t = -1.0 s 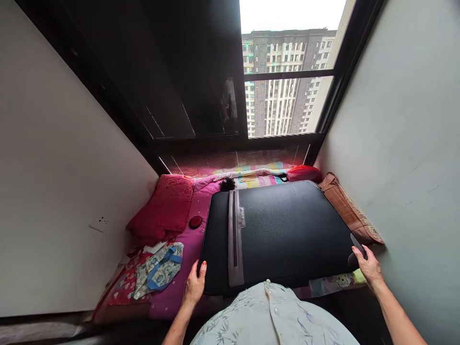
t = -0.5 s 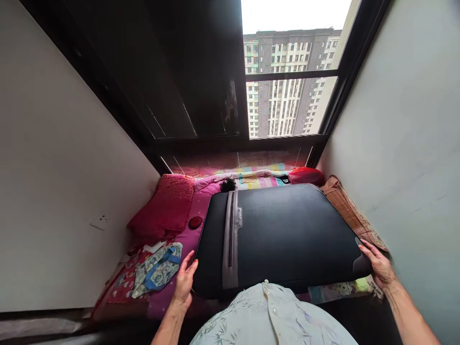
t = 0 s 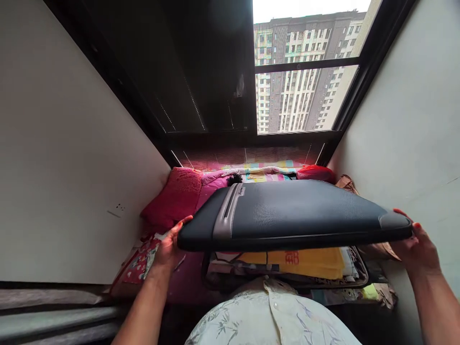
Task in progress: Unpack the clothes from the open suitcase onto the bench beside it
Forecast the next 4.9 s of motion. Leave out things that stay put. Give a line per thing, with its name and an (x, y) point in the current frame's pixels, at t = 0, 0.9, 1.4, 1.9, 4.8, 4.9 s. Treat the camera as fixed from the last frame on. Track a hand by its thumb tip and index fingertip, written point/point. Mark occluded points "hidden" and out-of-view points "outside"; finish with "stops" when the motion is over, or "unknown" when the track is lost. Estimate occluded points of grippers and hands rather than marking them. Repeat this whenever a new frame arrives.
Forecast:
black suitcase lid with pink lining: (291, 215) (277, 166) (274, 154) (270, 161) (265, 159) (265, 159)

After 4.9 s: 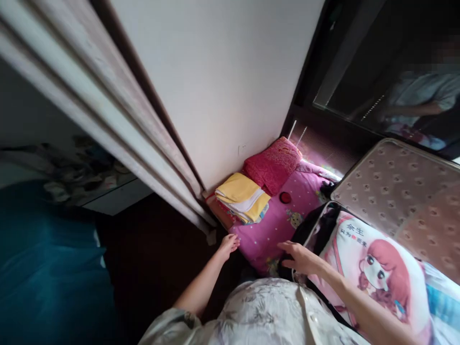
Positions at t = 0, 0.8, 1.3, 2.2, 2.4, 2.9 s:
pink cartoon girl cushion: (374, 273) (422, 309) (408, 306) (358, 312) (310, 251) (267, 196)
blue and white plaid cushion: (442, 307) (422, 331) (399, 313) (360, 282) (307, 239) (239, 183)
left hand: (243, 229)/(238, 236) (368, 267)/(352, 251) (357, 266)/(342, 250) (371, 279)/(361, 261) unknown

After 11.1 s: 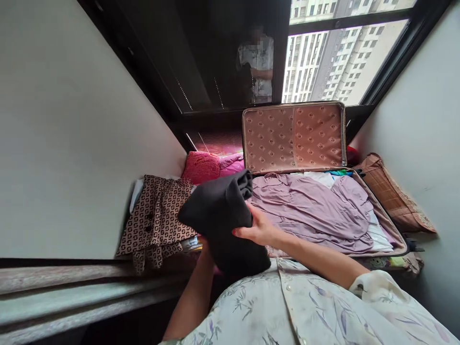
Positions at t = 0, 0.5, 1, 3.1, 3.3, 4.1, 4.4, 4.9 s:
black folded garment: (224, 222) (204, 266) (216, 223) (241, 229) stops
mauve garment: (313, 211) (313, 211) (313, 211) hidden (180, 176) (216, 171) (222, 180) (222, 180)
right hand: (232, 231)/(233, 212) (222, 245)/(225, 237) (246, 254)/(243, 248) (318, 232)/(319, 234) (317, 233)/(317, 235) (320, 246)/(320, 248) (326, 240)/(326, 241) (338, 207)/(346, 203)

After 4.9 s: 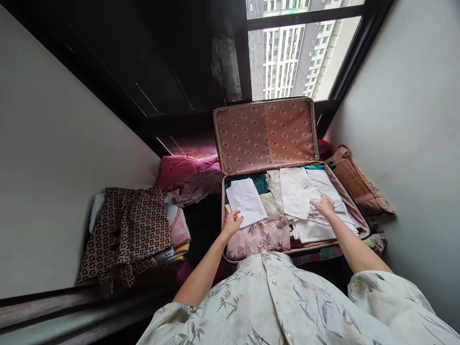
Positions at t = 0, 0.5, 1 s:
right hand: (312, 201)/(319, 196) (313, 198)/(314, 193) (298, 199)/(301, 200)

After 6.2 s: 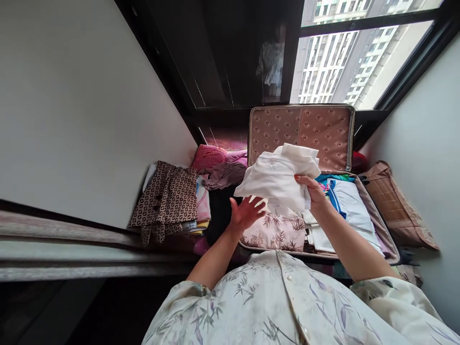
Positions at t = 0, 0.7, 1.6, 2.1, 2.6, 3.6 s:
white folded shirt: (279, 178) (275, 209) (274, 230) (270, 234) (273, 228) (273, 222)
pink bamboo-print garment: (275, 232) (275, 232) (260, 221) (255, 217) (273, 206) (273, 234)
right hand: (295, 179)/(290, 171) (305, 209)/(298, 206) (293, 230)/(299, 225) (287, 246)/(290, 244) (289, 231)/(295, 227) (291, 220)/(291, 216)

